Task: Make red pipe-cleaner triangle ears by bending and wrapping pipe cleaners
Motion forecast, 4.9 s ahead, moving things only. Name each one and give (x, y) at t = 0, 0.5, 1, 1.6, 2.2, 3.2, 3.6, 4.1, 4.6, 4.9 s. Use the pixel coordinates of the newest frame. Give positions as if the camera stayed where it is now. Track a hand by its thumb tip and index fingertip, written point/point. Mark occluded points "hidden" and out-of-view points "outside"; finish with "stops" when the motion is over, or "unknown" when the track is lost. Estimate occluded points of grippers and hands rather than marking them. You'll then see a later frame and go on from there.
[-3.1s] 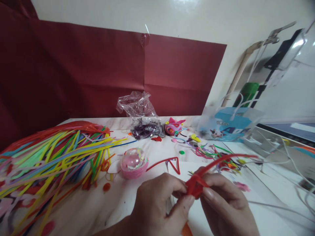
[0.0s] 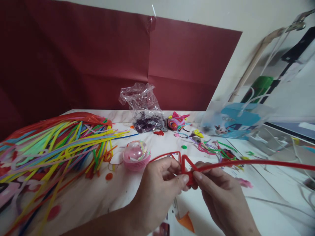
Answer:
left hand: (190, 176)/(190, 176) (187, 177)/(184, 182) (184, 177)/(180, 180) (181, 163)/(182, 173) (189, 176)/(185, 179) (185, 178)/(184, 184) (183, 179)/(181, 188) (185, 168)/(184, 177) (183, 173)/(182, 181) (182, 172)/(182, 179)
right hand: (194, 173)/(193, 172) (201, 169)/(199, 175) (201, 169)/(199, 173) (195, 173)/(196, 175) (194, 174)/(194, 173) (194, 176)/(193, 177) (193, 177)/(193, 178) (198, 170)/(198, 171) (195, 173)/(195, 173) (194, 175)/(193, 175)

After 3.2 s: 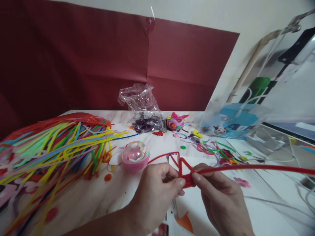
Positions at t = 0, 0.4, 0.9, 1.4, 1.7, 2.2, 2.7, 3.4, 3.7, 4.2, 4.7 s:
red pipe cleaner with wrapped triangle end: (188, 178) (187, 180) (190, 175) (187, 176) (186, 177) (184, 174) (182, 175) (174, 167) (166, 159) (165, 161) (168, 166)
left hand: (184, 179)/(183, 185) (181, 180)/(180, 188) (183, 169)/(182, 177) (182, 173)/(181, 181) (181, 172)/(180, 180) (184, 170)/(181, 177) (183, 168)/(180, 177) (185, 170)/(181, 176) (174, 164)/(171, 166) (176, 167)/(171, 167) (173, 175)/(171, 173)
right hand: (193, 176)/(191, 177) (192, 178)/(191, 179) (196, 170)/(196, 171) (194, 174)/(193, 174) (192, 175)/(192, 176) (189, 173)/(185, 176) (187, 173)/(184, 171) (186, 176)/(183, 176) (184, 178)/(184, 173) (184, 186)/(177, 180) (185, 186)/(178, 183)

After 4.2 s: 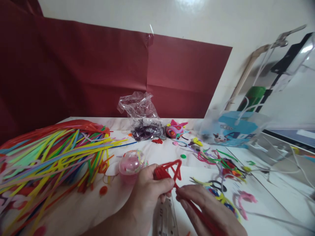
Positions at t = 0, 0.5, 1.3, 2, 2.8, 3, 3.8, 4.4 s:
red pipe cleaner with wrapped triangle end: (164, 173) (167, 179) (179, 192) (178, 196) (183, 193) (181, 192) (186, 188) (185, 190)
left hand: (176, 181)/(170, 180) (173, 189)/(170, 187) (187, 206)/(186, 207) (184, 211)/(183, 212) (185, 202)/(176, 206) (183, 200)/(177, 209) unknown
right hand: (184, 202)/(176, 196) (186, 203)/(178, 199) (184, 197)/(188, 201) (182, 196)/(188, 200) (188, 187)/(193, 196) (186, 188)/(190, 195) (190, 183)/(194, 191) (189, 182)/(192, 190)

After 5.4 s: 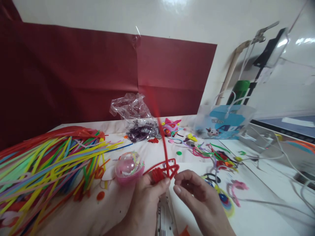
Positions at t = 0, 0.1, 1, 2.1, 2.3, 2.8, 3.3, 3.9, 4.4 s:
red pipe cleaner with wrapped triangle end: (159, 174) (163, 178) (177, 190) (177, 188) (178, 190) (178, 186) (178, 187) (176, 181) (177, 182)
left hand: (172, 178)/(173, 177) (174, 182)/(175, 180) (175, 183)/(172, 187) (179, 190)/(177, 190) (179, 183)/(176, 189) (172, 177)/(171, 187) (171, 181)/(171, 189) (175, 184)/(183, 189) (176, 185)/(186, 194)
right hand: (173, 185)/(174, 187) (172, 186)/(173, 191) (179, 180)/(183, 197) (178, 181)/(181, 195) (179, 181)/(181, 194) (183, 181)/(186, 192) (182, 180)/(184, 190) (178, 183)/(177, 188) (175, 190)/(177, 196)

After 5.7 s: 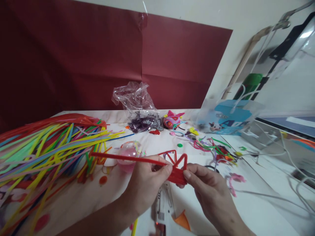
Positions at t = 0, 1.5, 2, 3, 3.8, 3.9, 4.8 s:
left hand: (173, 164)/(177, 172) (172, 164)/(172, 171) (171, 165)/(174, 169) (176, 169)/(179, 180) (175, 167)/(178, 175) (176, 169)/(181, 177) (172, 166)/(177, 174)
right hand: (183, 171)/(182, 181) (182, 169)/(183, 178) (180, 171)/(179, 175) (176, 172)/(176, 181) (175, 174)/(172, 175) (175, 174)/(173, 178) (177, 171)/(179, 182)

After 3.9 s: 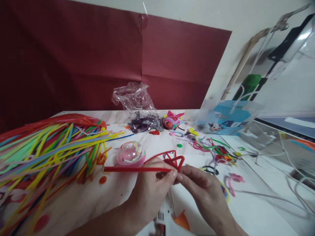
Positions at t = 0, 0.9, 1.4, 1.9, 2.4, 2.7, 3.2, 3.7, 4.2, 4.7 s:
red pipe cleaner with wrapped triangle end: (176, 169) (174, 174) (176, 176) (175, 177) (176, 179) (175, 179) (176, 175) (177, 178) (179, 177) (175, 178)
left hand: (176, 169)/(181, 177) (172, 166)/(177, 174) (171, 168)/(172, 175) (170, 168)/(173, 174) (170, 171)/(172, 176) (169, 170)/(170, 175) (171, 166)/(172, 173) (172, 170)/(173, 178) (176, 167)/(177, 175) (175, 164)/(175, 174)
right hand: (175, 174)/(173, 178) (177, 171)/(178, 182) (179, 168)/(181, 181) (180, 173)/(180, 175) (178, 174)/(182, 183) (177, 175)/(183, 185) (180, 171)/(183, 184) (178, 173)/(182, 183) (181, 171)/(185, 182) (180, 173)/(185, 186)

